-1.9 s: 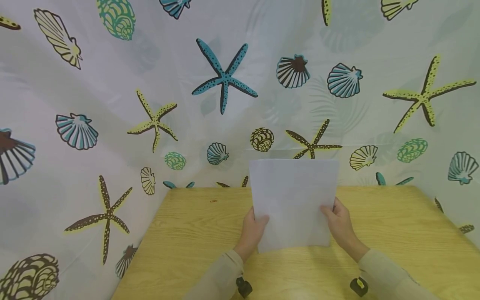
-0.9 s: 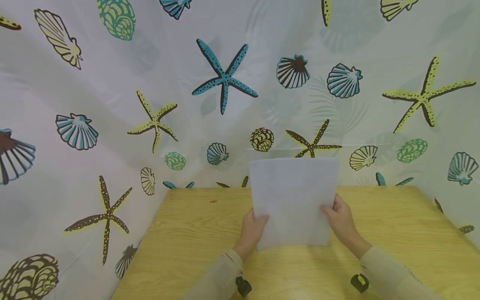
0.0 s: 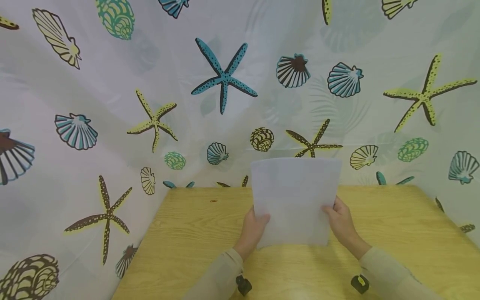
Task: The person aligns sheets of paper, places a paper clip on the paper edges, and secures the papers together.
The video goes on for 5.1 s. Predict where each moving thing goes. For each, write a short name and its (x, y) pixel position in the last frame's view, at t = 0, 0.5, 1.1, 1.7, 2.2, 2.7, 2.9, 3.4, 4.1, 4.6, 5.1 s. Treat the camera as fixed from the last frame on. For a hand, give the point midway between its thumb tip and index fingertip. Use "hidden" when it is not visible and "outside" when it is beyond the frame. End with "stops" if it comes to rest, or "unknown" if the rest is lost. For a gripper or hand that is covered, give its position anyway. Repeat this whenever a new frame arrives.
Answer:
stack of white paper sheets: (294, 203) (295, 202) (295, 203) (293, 204) (293, 206) (293, 207) (293, 208) (294, 210) (297, 211) stops
left hand: (267, 206) (269, 206) (269, 207) (267, 207) (268, 208) (268, 209) (267, 208) (267, 209) (260, 208) (253, 205) (246, 203)

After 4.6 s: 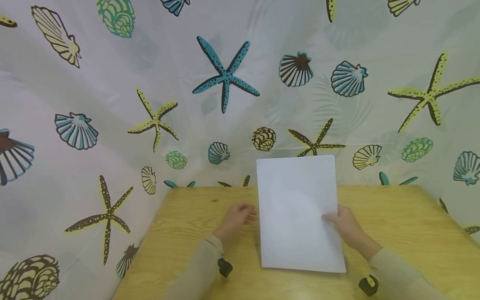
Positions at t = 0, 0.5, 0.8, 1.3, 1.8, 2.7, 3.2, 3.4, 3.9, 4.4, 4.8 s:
left hand: (255, 205) (248, 203) (244, 202) (241, 204) (236, 210) (223, 211) (221, 208) (222, 206) stops

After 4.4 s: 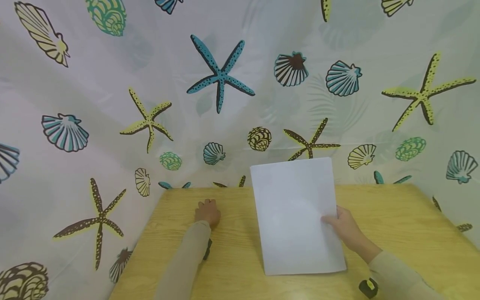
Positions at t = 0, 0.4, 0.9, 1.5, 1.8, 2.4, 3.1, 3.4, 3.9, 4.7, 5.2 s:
left hand: (219, 203) (219, 204) (219, 205) (218, 206) (218, 206) (220, 207) (221, 208) (222, 209) (222, 211) (223, 214) (225, 214)

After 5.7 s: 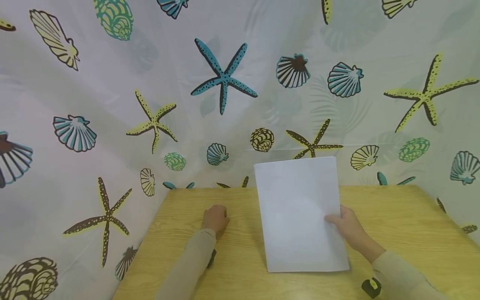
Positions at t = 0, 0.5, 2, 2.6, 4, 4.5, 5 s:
small paper clip: (226, 213) (227, 214) (230, 213) (232, 212) (235, 212) (236, 211) (236, 206)
left hand: (229, 215) (230, 217) (233, 215) (235, 214) (238, 212) (239, 211) (240, 205)

